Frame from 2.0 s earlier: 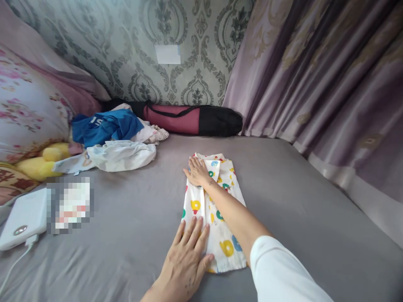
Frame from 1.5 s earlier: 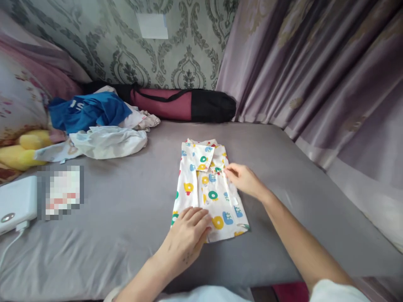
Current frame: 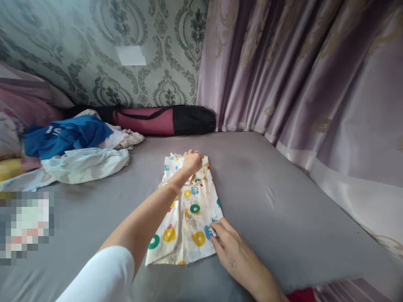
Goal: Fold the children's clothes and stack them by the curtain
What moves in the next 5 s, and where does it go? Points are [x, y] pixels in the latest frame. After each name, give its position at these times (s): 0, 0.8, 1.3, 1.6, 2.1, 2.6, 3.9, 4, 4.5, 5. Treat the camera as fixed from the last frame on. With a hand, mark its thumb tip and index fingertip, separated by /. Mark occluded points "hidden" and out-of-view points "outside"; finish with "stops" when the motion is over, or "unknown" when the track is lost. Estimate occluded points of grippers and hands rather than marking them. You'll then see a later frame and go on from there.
white child's shirt with colorful letters: [187, 210] [190, 210] [187, 207] [189, 206] [188, 207] [188, 203] [186, 171] stops
left hand: [200, 161]/[203, 161] [204, 157]/[204, 155] [197, 168]/[198, 159] [150, 231]/[166, 222] [149, 246]/[164, 240] [150, 230]/[160, 224] [165, 159]/[167, 160] [165, 159]/[166, 158] [161, 163]/[155, 166] [163, 186]/[161, 191]
right hand: [216, 236]/[208, 232] [218, 229]/[213, 234] [207, 232]/[205, 207] [232, 227]/[214, 214] [232, 224]/[215, 224] [228, 216]/[219, 217] [208, 157]/[205, 159] [207, 157]/[204, 158] [211, 157]/[209, 161] [211, 181]/[213, 184]

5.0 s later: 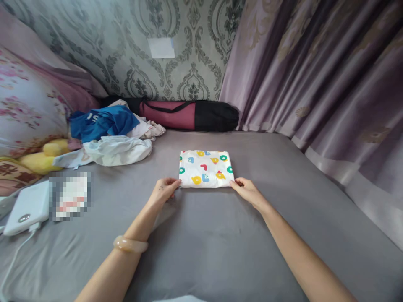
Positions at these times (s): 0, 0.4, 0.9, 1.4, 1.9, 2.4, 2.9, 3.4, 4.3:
white child's shirt with colorful letters: [206, 169] [205, 169] [204, 172] [205, 180] stops
left hand: [184, 180]/[181, 184] [184, 178]/[181, 181] [182, 179]/[178, 183] [176, 188]/[172, 185] [203, 177]/[202, 167] [202, 177]/[199, 168] [201, 171]/[200, 163] [202, 180]/[196, 168] [194, 164]/[191, 161]
right hand: [231, 182]/[231, 185] [228, 177]/[228, 179] [231, 180]/[230, 183] [235, 188]/[235, 186] [205, 180]/[203, 168] [215, 175]/[223, 166] [204, 176]/[205, 165] [209, 181]/[210, 167] [221, 168]/[218, 164]

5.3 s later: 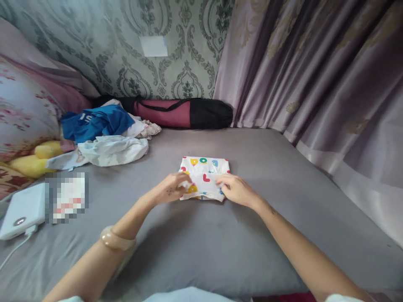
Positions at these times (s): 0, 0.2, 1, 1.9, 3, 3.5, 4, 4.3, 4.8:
white child's shirt with colorful letters: [205, 178] [204, 178] [204, 178] [205, 178] [215, 164] [254, 139] [268, 146] [275, 150] [276, 150]
left hand: [183, 186]/[194, 183] [197, 168]/[199, 157] [188, 170]/[184, 162] [187, 178]/[182, 179] [197, 156]/[193, 153] [209, 161]/[204, 159] stops
right hand: [225, 185]/[214, 184] [207, 169]/[202, 160] [220, 169]/[221, 161] [215, 164]/[211, 158] [225, 148]/[230, 148] [276, 133]/[273, 134] unknown

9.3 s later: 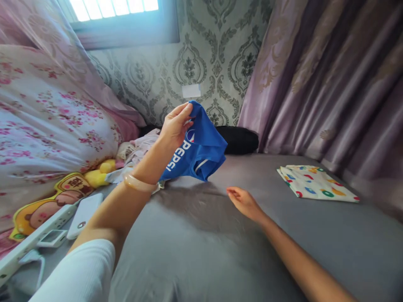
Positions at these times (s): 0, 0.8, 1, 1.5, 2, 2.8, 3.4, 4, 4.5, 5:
blue Pepsi T-shirt: [195, 147] [212, 164] [204, 173] [220, 188] [226, 189] [225, 175] [246, 159] [237, 151] [230, 175] [240, 185]
left hand: [191, 103]/[191, 104] [192, 118]/[195, 119] [173, 134]/[175, 135] [178, 174]/[175, 174] [207, 193]/[211, 183] [201, 143]/[200, 143] [203, 127]/[203, 127] [199, 106]/[202, 101] [204, 104]/[199, 108] [202, 110]/[199, 111]
right hand: [229, 194]/[225, 191] [219, 186]/[223, 185] [228, 179]/[228, 179] [239, 166]/[238, 169] [239, 160]/[241, 170] [266, 162]/[265, 161] [282, 132]/[268, 131] [292, 106]/[283, 103] [278, 113]/[274, 112] [285, 120]/[278, 122]

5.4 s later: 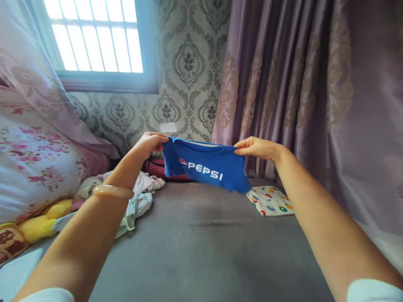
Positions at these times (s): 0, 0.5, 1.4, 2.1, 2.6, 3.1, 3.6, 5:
blue Pepsi T-shirt: [205, 168] [205, 170] [201, 240] [209, 266] [206, 253] [203, 258] [203, 256] [203, 248]
left hand: [172, 144]/[173, 144] [171, 136]/[172, 135] [160, 140]/[164, 133] [181, 198]/[181, 201] [182, 194]/[181, 195] [177, 199]/[172, 203] [166, 203]/[162, 205] [163, 281]/[154, 281]
right hand: [229, 153]/[227, 152] [236, 138]/[233, 137] [255, 149]/[250, 144] [227, 199]/[226, 199] [223, 196]/[223, 196] [227, 193]/[228, 201] [239, 201]/[238, 202] [253, 279]/[265, 293]

